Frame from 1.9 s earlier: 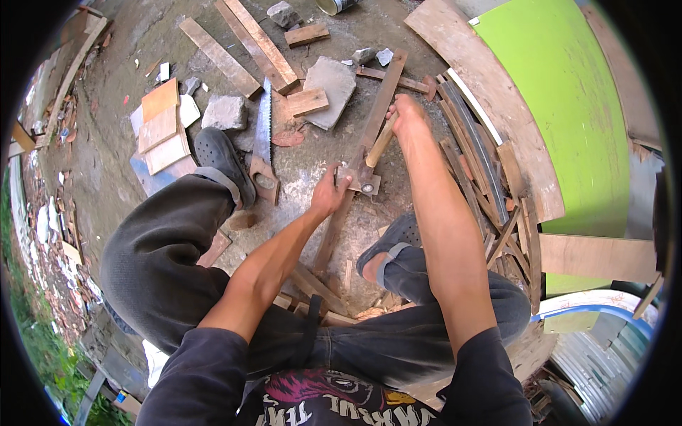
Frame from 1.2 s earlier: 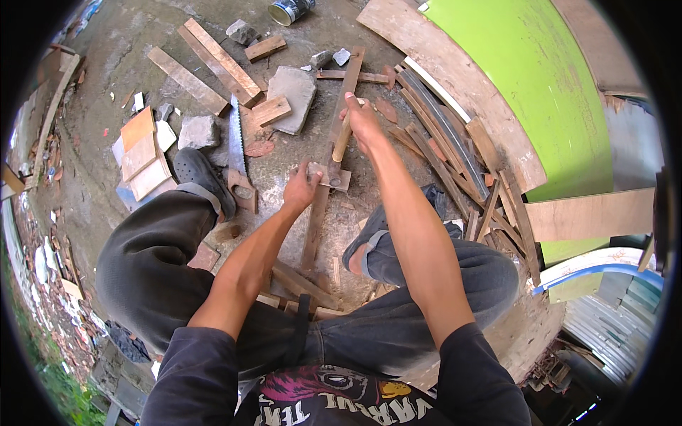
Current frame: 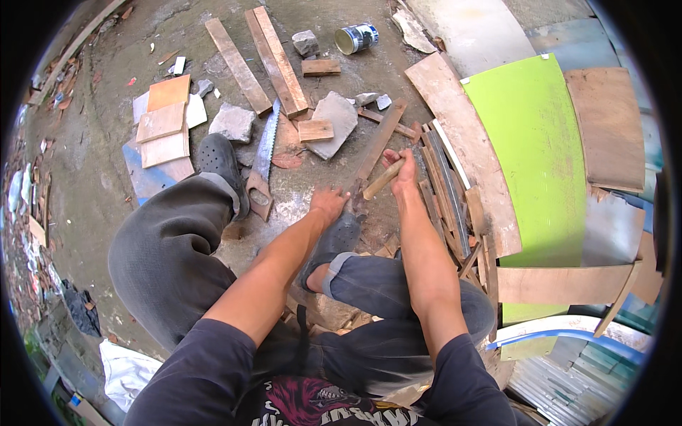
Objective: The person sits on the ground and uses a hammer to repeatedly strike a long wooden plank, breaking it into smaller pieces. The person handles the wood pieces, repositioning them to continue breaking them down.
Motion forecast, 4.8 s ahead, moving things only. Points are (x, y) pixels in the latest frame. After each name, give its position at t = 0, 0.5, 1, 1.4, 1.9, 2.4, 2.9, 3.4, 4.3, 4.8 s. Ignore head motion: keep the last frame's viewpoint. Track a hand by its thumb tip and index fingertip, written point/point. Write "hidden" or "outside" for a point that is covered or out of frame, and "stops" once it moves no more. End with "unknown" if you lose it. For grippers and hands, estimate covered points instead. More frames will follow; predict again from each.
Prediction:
wooden-handled claw hammer: (380, 182) (372, 184) (370, 184) (367, 178) (366, 172) (372, 174) (375, 181) (360, 185) (347, 196) (329, 214)
long dark plank with nailed block: (360, 179) (360, 179) (360, 179) (360, 179) (360, 179) (360, 179) (352, 197) (342, 191) (295, 220) (295, 220)
left hand: (337, 203)/(347, 195) (333, 205)/(347, 194) (331, 204)/(346, 192) (324, 210)/(336, 190) (296, 200)/(289, 182) (317, 235)/(300, 213) (314, 245)/(314, 218) (278, 224)/(288, 202) (349, 210)/(341, 192) (343, 218)/(336, 214)
right hand: (401, 148)/(397, 154) (397, 151)/(395, 156) (395, 150)/(392, 153) (386, 143)/(384, 149) (381, 145)/(380, 152) (380, 149)/(384, 157) (387, 154)/(393, 162) (380, 161)/(384, 169) (367, 162)/(359, 184) (310, 104)/(316, 98)

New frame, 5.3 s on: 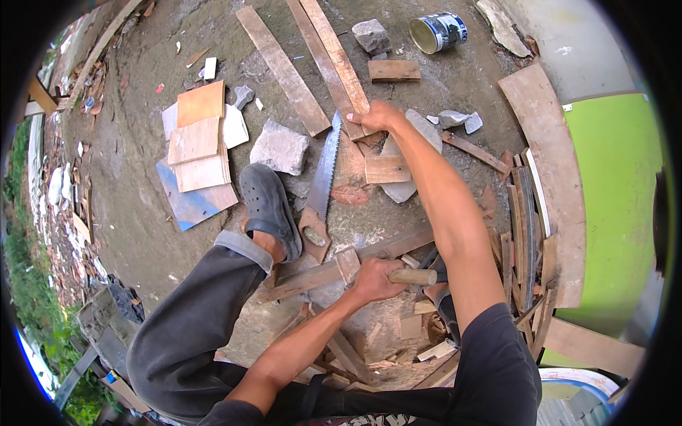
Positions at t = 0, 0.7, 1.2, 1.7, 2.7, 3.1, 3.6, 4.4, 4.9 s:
wooden-handled claw hammer: (394, 276) (397, 258) (402, 234) (388, 234) (392, 244) (393, 247) (396, 243) (399, 235) (393, 236)
thick light wooden plank: (338, 51) (370, 79) (511, 288) (482, 277) (480, 265) (486, 251) (463, 299) (441, 269) (431, 278)
left hand: (406, 281)/(400, 275) (405, 268)/(402, 259) (409, 252)/(403, 230) (397, 248)/(390, 229) (409, 256)/(387, 254) (407, 257)/(391, 258) (408, 252)/(393, 255) (418, 240)/(395, 242) (417, 241)/(392, 237)
right hand: (344, 118)/(368, 115) (401, 129)/(420, 124) (498, 320)/(523, 301) (455, 304)/(487, 294) (457, 292)/(488, 286) (464, 281)/(494, 269) (445, 329)/(464, 315) (415, 312)/(444, 302) (348, 270)/(359, 267)

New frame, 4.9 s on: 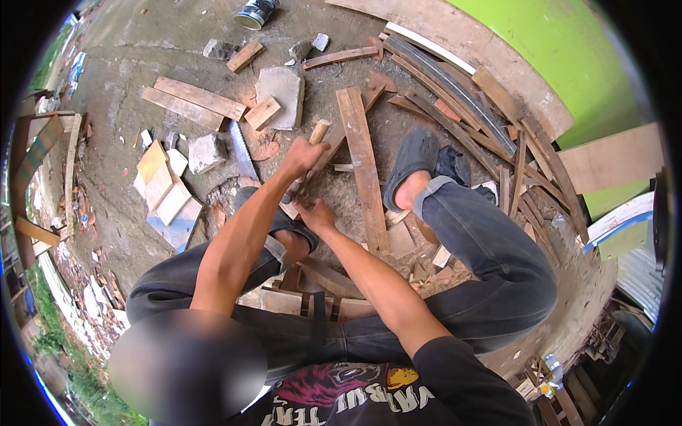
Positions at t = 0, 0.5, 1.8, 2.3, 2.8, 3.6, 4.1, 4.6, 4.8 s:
wooden-handled claw hammer: (307, 155) (301, 161) (298, 155) (296, 160) stops
left hand: (326, 146)/(311, 158) (321, 148)/(308, 162) (315, 147)/(301, 160) (312, 150)/(305, 162) (313, 153)/(307, 165) (317, 152)/(309, 163) (310, 148)/(306, 158) (315, 157)/(310, 164) (316, 154)/(309, 164)
right hand: (295, 205)/(311, 202) (295, 203)/(303, 205) (302, 212)/(306, 220) (306, 209)/(308, 215) (311, 206)/(308, 208) (311, 205)/(312, 204) (311, 205)/(311, 212) (314, 206)/(314, 205) (319, 197)/(317, 198)

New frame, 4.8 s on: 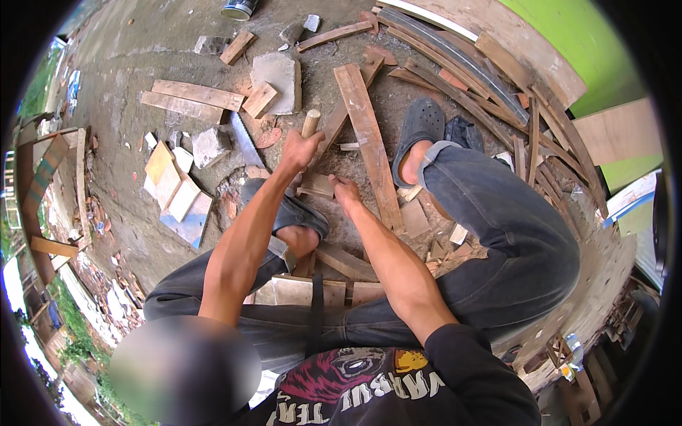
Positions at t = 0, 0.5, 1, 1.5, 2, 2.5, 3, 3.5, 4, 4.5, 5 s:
wooden-handled claw hammer: (304, 146) (307, 142) (305, 145) (303, 144) (303, 145) (307, 141) (313, 141) stops
thick light wooden plank: (370, 145) (370, 145) (370, 145) (370, 145) (370, 145) (370, 145) (370, 145) (373, 139) (383, 145) (354, 126) (347, 128)
left hand: (320, 135)/(314, 146) (324, 134)/(315, 148) (320, 136)/(313, 146) (321, 135)/(314, 150) (319, 136)/(313, 150) (322, 136)/(316, 145) (328, 137)/(317, 147) (328, 139)/(318, 151) (327, 142)/(319, 150) (333, 145)/(329, 142) (328, 149)/(324, 148)
right hand: (328, 179)/(327, 180) (326, 185)/(324, 184) (323, 173)/(321, 177) (311, 187)/(309, 195) (313, 192)/(327, 195) (318, 184)/(324, 192) (327, 180)/(339, 180) (375, 194)/(396, 170) (388, 194)/(405, 174) (387, 173)/(406, 146) (387, 178)/(408, 152)

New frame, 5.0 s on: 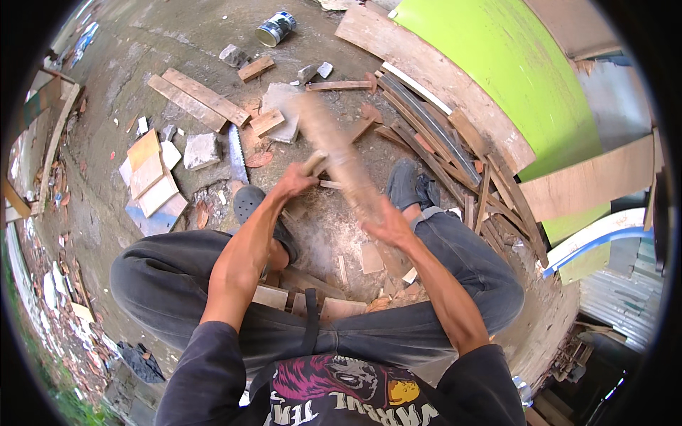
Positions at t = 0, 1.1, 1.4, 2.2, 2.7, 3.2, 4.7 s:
wooden-handled claw hammer: (305, 170) (295, 183) (295, 179) (287, 186) (276, 191) (277, 189) (296, 195)
thick light wooden plank: (341, 165) (356, 168) (344, 192) (355, 180) (323, 202) (365, 171) (367, 180)
left hand: (316, 181)/(312, 179) (309, 191)/(302, 193) (305, 191)/(299, 191) (302, 193)/(296, 192) (303, 194)/(296, 194) (295, 191)/(289, 191) (310, 205)/(306, 201)
right hand: (366, 211)/(384, 194) (358, 218)/(384, 197) (357, 223)/(380, 203) (348, 223)/(374, 199) (338, 249)/(358, 220) (358, 203)/(378, 192) (359, 214)/(380, 200)

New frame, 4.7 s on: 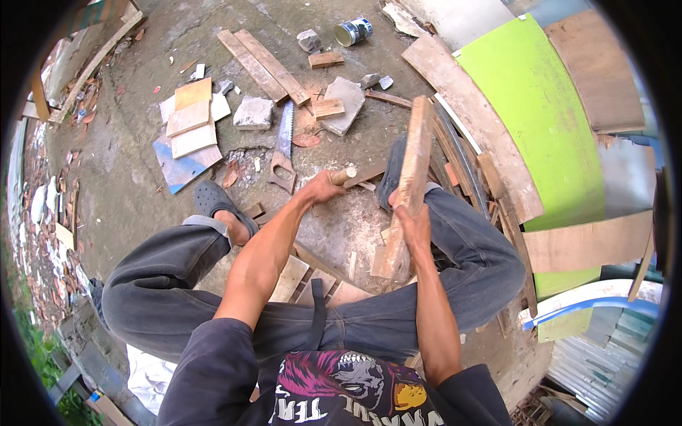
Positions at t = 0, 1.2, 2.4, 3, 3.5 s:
wooden-handled claw hammer: (335, 180) (212, 155) (263, 173) (318, 159) (358, 229)
thick light wooden plank: (409, 181) (366, 178) (363, 199) stops
left hand: (345, 193)/(341, 188) (210, 139)/(202, 152) (274, 161)/(260, 173) (332, 166)/(325, 164) (384, 248)/(382, 235)
right hand: (394, 209)/(410, 204) (355, 206)/(382, 197) (325, 163)/(325, 168) (359, 147)/(364, 146) (369, 260)/(391, 241)

